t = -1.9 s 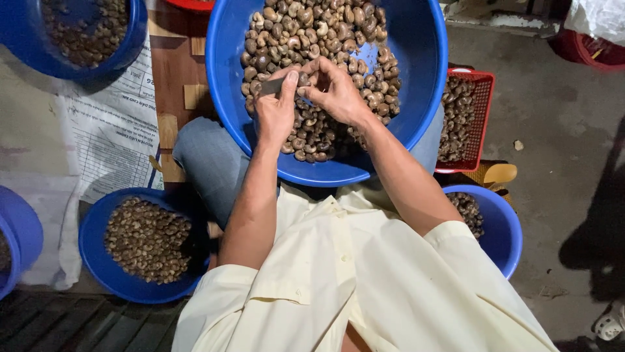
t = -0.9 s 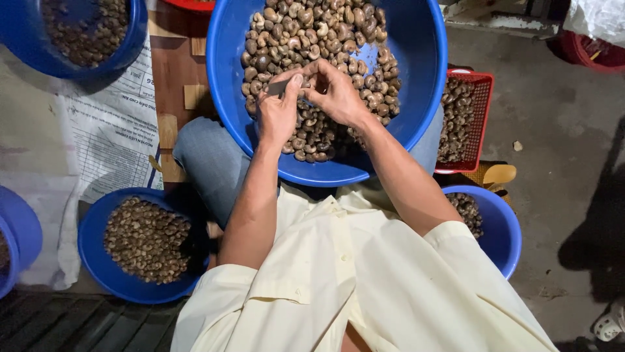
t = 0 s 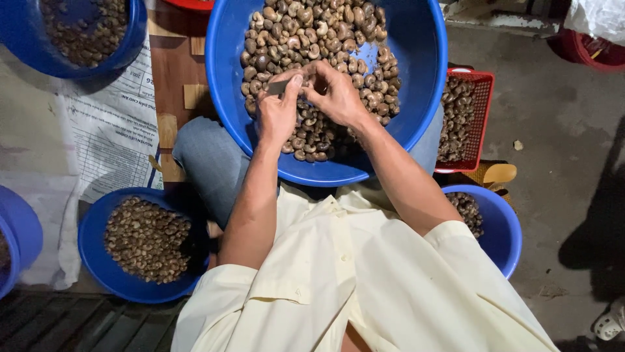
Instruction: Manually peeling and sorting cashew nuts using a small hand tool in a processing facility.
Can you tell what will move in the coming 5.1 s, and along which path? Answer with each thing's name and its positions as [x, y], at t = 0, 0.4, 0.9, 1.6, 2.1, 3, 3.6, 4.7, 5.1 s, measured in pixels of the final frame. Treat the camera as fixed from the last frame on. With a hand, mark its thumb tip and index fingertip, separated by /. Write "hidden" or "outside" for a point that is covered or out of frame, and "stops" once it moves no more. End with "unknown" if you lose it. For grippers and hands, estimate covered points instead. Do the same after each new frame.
small flat metal peeling knife: [279, 88] [277, 88] [279, 88] [276, 86] [272, 85] [271, 87] [269, 85] [273, 89] [262, 83]
brown cashew nut: [307, 83] [305, 82] [307, 81] [305, 81] [303, 78] [303, 78] [303, 79] [484, 142] hidden
left hand: [299, 82]/[300, 76] [298, 81]/[300, 75] [299, 81]/[302, 76] [295, 80]/[298, 73] [291, 78]/[293, 72] [292, 78]/[295, 71] [290, 76]/[294, 70] [294, 80]/[299, 75] [277, 75]/[291, 71]
right hand: [303, 89]/[303, 77] [303, 89]/[303, 78] [304, 88]/[305, 79] [303, 89]/[303, 77] [307, 88]/[311, 83] [306, 87]/[309, 83] [306, 89]/[310, 78] [473, 137]/[477, 134] [463, 203]/[461, 200]

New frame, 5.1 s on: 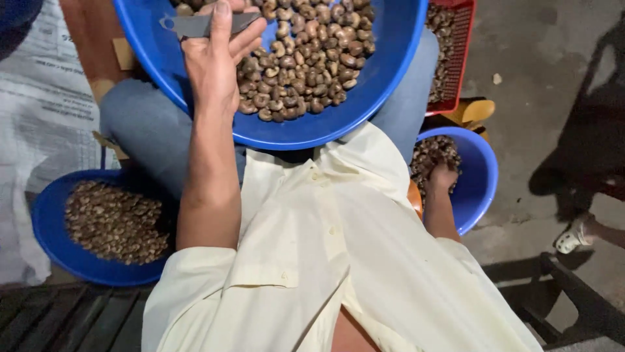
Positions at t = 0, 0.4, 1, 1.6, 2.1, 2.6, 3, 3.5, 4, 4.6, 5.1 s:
small flat metal peeling knife: [203, 25] [177, 15] [213, 18] [228, 22] [229, 23] [226, 21] [224, 20] [226, 21] [222, 20] [233, 25] [236, 28]
left hand: [221, 14]/[240, 9] outside/[232, 4] [237, 12]/[244, 1] [253, 14]/[258, 2] [256, 15]/[261, 4] [251, 11]/outside [252, 12]/outside [254, 13]/[258, 1] [247, 10]/outside [261, 13]/outside [263, 15]/outside
right hand: [444, 158]/[442, 154] [465, 60]/[473, 43] [289, 53]/[283, 27] [272, 22]/outside [266, 23]/outside [265, 19]/outside [267, 20]/outside [269, 24]/outside [267, 24]/[270, 0] [268, 9]/[267, 1] outside

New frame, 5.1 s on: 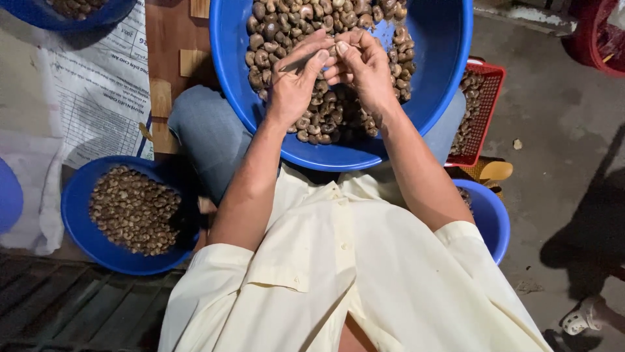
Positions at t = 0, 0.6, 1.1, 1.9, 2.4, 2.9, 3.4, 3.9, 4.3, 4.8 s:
brown cashew nut: [335, 50] [331, 49] [331, 51] [331, 52] [488, 103] hidden hidden hidden hidden hidden
left hand: [324, 57]/[332, 46] [321, 56]/[323, 41] [319, 56]/[326, 44] [316, 57]/[321, 45] [314, 57]/[321, 46] [318, 63]/[324, 52] [319, 60]/[324, 54] [311, 62]/[316, 56] [313, 60]/[316, 53] [322, 56]/[327, 46]
right hand: [343, 45]/[337, 41] [331, 57]/[334, 40] [329, 57]/[331, 46] [326, 59]/[329, 49] [483, 104]/[494, 100] [450, 202]/[459, 208] [447, 93]/[455, 81] [330, 63]/[330, 48] [326, 63]/[328, 55] [336, 52]/[328, 47]

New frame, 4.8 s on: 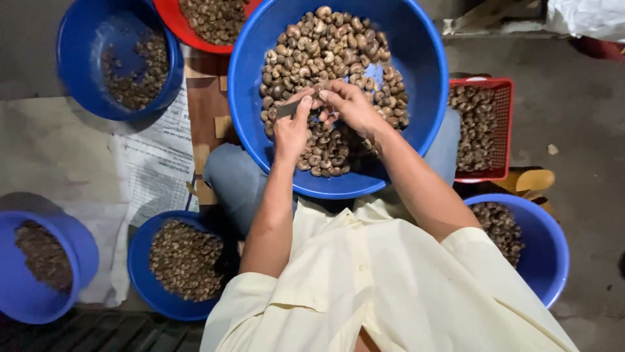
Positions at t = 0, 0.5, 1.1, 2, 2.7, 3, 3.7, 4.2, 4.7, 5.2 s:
brown cashew nut: [319, 90] [320, 91] [317, 93] [318, 95] [323, 96] [322, 91] [491, 185] hidden hidden hidden
left hand: [309, 99]/[313, 91] [302, 95]/[307, 85] [303, 94]/[307, 85] [307, 99]/[311, 90] [314, 97]/[319, 87] [302, 96]/[304, 86] [297, 99]/[297, 88] [306, 101]/[309, 91] [302, 104]/[306, 99] [308, 105]/[309, 97]
right hand: [324, 93]/[317, 90] [325, 94]/[319, 79] [322, 96]/[317, 80] [318, 105]/[320, 86] [323, 96]/[320, 90] [326, 96]/[324, 92] [476, 177]/[484, 174] [495, 194]/[506, 183] [322, 104]/[322, 96] [318, 114]/[319, 99]

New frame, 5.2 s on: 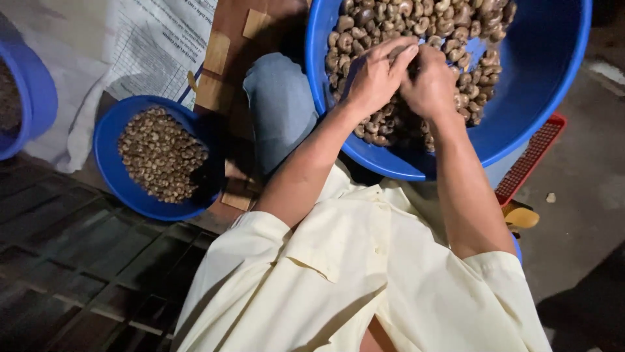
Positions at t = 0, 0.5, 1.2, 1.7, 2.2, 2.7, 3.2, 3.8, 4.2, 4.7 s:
small flat metal peeling knife: [389, 56] [389, 45] [389, 42] [384, 44] stops
brown cashew nut: hidden [423, 48] [423, 47] [422, 45] [417, 47] [422, 47] [423, 53] [426, 47] [521, 124] hidden
left hand: [411, 52]/[416, 44] [414, 47]/[426, 36] [415, 46]/[421, 33] [412, 46]/[419, 34] [408, 46]/[416, 34] [408, 46]/[417, 37] [417, 44]/[424, 38] [412, 44]/[421, 34] [408, 45]/[414, 37] [406, 49]/[413, 39]
right hand: [403, 67]/[414, 51] [420, 48]/[416, 36] [419, 51]/[426, 32] [408, 52]/[422, 35] [405, 56]/[422, 35] [418, 55]/[429, 36] [425, 54]/[423, 43] [430, 51]/[429, 45] [525, 127]/[549, 119] [460, 232]/[465, 242]

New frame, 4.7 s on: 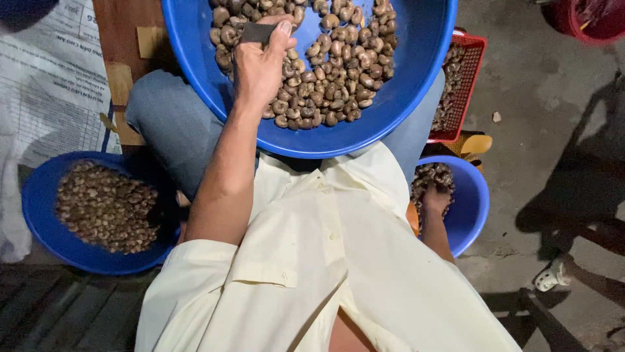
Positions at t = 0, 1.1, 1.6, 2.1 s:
left hand: [284, 31]/[288, 17] [293, 32]/[300, 26] [291, 24]/[297, 15] [296, 24]/[301, 8]
right hand: [431, 179]/[440, 187] [365, 62]/[362, 47] [322, 20]/[320, 14] [319, 23]/[312, 12]

